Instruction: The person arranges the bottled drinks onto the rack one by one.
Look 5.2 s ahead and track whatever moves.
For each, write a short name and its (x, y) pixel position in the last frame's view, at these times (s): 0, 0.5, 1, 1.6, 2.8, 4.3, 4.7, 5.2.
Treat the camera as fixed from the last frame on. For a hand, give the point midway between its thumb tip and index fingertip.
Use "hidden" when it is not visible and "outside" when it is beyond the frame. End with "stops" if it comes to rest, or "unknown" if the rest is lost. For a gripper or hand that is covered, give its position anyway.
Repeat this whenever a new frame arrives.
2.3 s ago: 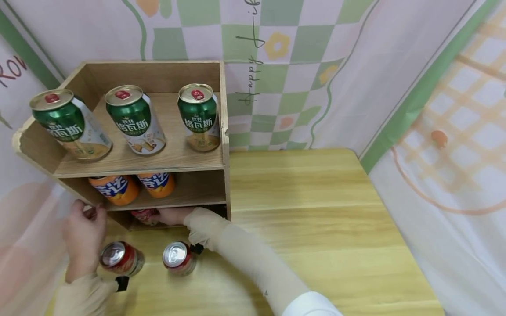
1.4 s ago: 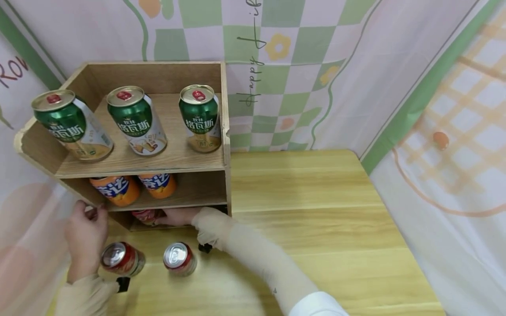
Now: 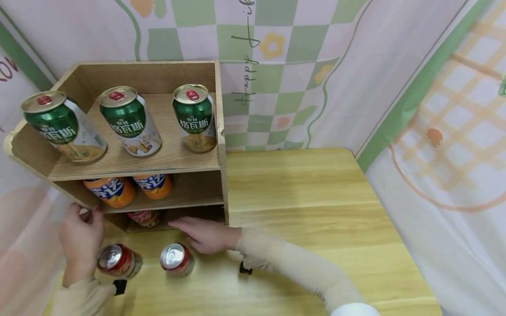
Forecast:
red cola can: (177, 260) (177, 260) (176, 262) (176, 262) (175, 259) (180, 227) (179, 220) (177, 217)
right hand: (189, 230) (182, 259) (178, 266) (179, 267) (181, 268) (185, 228) (185, 222) (183, 216)

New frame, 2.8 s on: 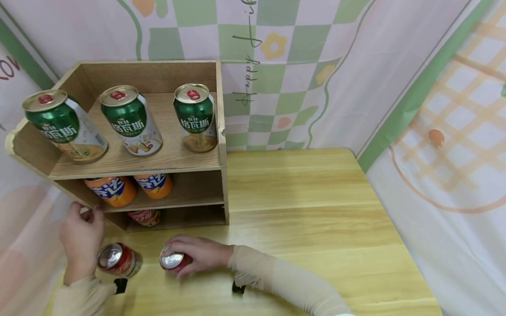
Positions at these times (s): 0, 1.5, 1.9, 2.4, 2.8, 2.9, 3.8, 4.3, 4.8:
red cola can: (175, 259) (180, 226) (179, 219) (177, 216) (174, 216) stops
right hand: (181, 268) (185, 228) (185, 221) (183, 215) (181, 212) (180, 212) (187, 204) stops

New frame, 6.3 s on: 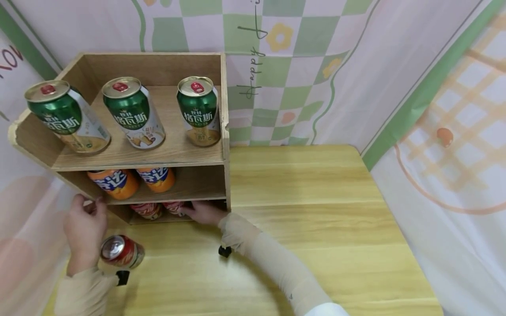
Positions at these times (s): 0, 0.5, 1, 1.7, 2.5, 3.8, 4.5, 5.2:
left hand: (106, 200) (106, 200) (107, 200) (106, 200) (107, 199) (106, 199) (109, 199) (106, 220)
right hand: (191, 197) (191, 197) (190, 199) (197, 203) (224, 226) (235, 187) stops

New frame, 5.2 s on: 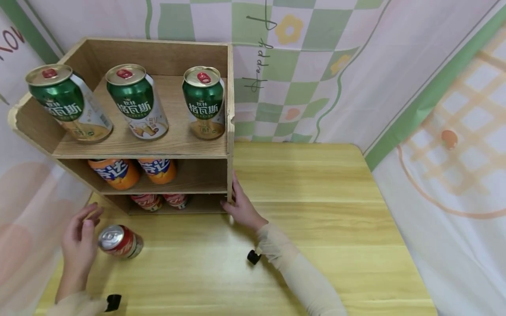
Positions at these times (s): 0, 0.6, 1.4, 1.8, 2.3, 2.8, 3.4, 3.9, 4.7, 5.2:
red cola can: (121, 241) (121, 241) (122, 242) (122, 242) (125, 240) (141, 229) (160, 219) (170, 215) (189, 219) (201, 213)
left hand: (105, 211) (131, 235) (134, 242) (133, 242) (136, 240) (151, 228) (171, 217) (182, 215) (201, 215) (213, 209)

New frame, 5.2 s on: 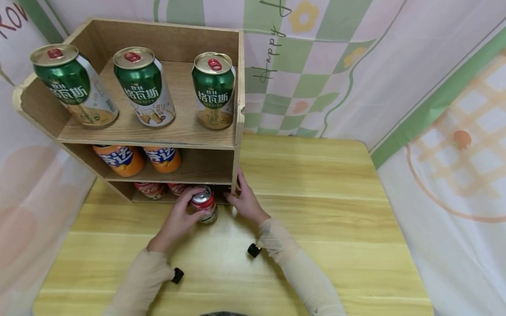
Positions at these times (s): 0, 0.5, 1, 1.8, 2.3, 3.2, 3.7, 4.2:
red cola can: (205, 205) (208, 200) (208, 194) (211, 191) stops
left hand: (217, 201) (221, 197) (223, 188) (226, 185) stops

